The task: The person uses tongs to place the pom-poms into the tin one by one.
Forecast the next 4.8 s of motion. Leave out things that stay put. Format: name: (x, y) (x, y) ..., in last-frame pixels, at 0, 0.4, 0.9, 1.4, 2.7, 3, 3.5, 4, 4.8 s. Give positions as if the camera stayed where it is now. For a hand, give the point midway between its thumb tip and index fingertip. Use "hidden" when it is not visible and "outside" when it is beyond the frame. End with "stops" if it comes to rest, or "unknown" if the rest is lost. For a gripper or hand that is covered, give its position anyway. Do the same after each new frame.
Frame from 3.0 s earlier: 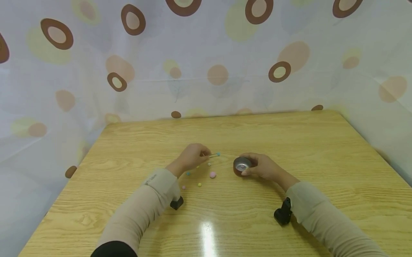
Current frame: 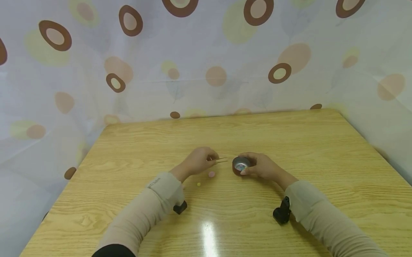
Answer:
small metal tongs: (219, 160) (211, 158) (203, 160) (195, 163) (190, 166) (190, 166) (191, 165) (190, 166) (197, 162)
yellow pom-pom: hidden hidden hidden (196, 166) (196, 166) (196, 166) (197, 165) (197, 165) (204, 161)
left hand: (222, 160) (215, 159) (207, 161) (199, 164) (194, 167) (195, 166) (196, 166) (196, 166) (201, 161)

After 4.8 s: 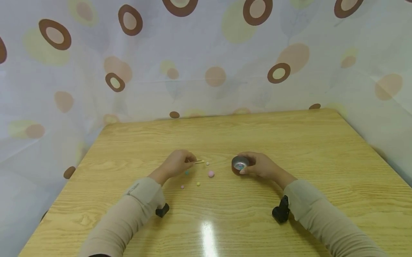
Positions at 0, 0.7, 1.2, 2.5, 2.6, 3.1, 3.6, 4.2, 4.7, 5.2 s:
small metal tongs: (196, 162) (207, 159) (221, 159) (228, 164) (228, 165) (222, 162) (211, 162) (197, 164) (187, 165) (179, 169)
yellow pom-pom: (203, 161) (214, 158) (228, 159) (236, 165) hidden hidden hidden hidden hidden hidden
left hand: (200, 162) (211, 159) (223, 159) (231, 163) (231, 163) (224, 162) (214, 162) (201, 163) (191, 165) (184, 169)

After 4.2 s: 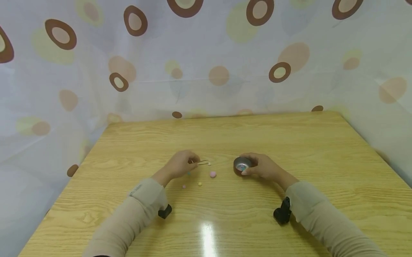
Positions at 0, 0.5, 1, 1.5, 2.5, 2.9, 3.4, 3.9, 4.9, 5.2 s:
small metal tongs: (200, 163) (190, 164) (182, 168) (181, 171) (181, 173) (181, 173) (184, 170) (191, 167) (214, 163) (219, 162)
teal pom-pom: (189, 173) (189, 173) (189, 173) (189, 173) (188, 173) (188, 173) (191, 170) (198, 167) (221, 162) (227, 162)
left hand: (204, 162) (194, 164) (187, 168) (186, 170) (187, 173) (186, 172) (189, 170) (196, 167) (217, 163) (224, 162)

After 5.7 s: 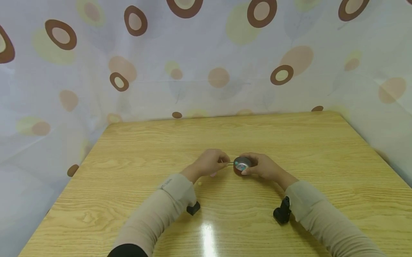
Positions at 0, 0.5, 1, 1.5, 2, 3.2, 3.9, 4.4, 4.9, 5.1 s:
small metal tongs: (229, 163) (232, 164) (230, 163) (219, 164) (204, 166) (181, 177) (177, 183) stops
left hand: (232, 163) (235, 162) (233, 162) (222, 163) (207, 166) (187, 177) (182, 182) stops

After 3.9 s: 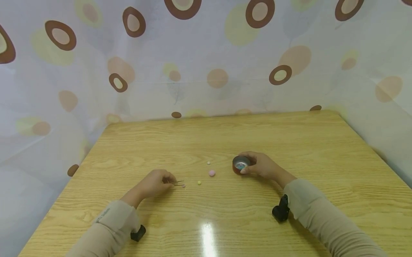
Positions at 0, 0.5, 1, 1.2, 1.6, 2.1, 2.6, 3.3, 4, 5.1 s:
small metal tongs: (176, 183) (177, 185) (176, 184) (176, 184) (179, 182) (186, 177) (197, 170) (214, 165) (227, 163) (232, 165)
small pink pom-pom: (183, 186) (183, 186) (183, 185) (183, 184) (185, 182) (192, 177) (204, 169) (221, 164) (234, 162) (240, 166)
left hand: (181, 182) (181, 183) (182, 184) (182, 184) (183, 181) (190, 176) (202, 169) (217, 164) (230, 162) (235, 163)

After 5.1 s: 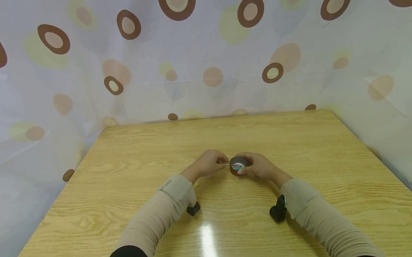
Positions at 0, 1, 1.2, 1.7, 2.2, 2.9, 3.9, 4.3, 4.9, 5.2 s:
small metal tongs: (228, 164) (211, 162) (207, 163) (199, 164) (190, 169) (185, 179) (190, 183) (191, 184) (194, 179) (198, 174)
yellow pom-pom: (196, 184) (196, 184) (196, 184) (196, 184) (196, 184) (196, 184) (198, 184) (198, 184) (200, 179) (204, 174)
left hand: (231, 163) (215, 162) (211, 162) (203, 164) (195, 169) (189, 178) (194, 182) (195, 182) (197, 178) (201, 173)

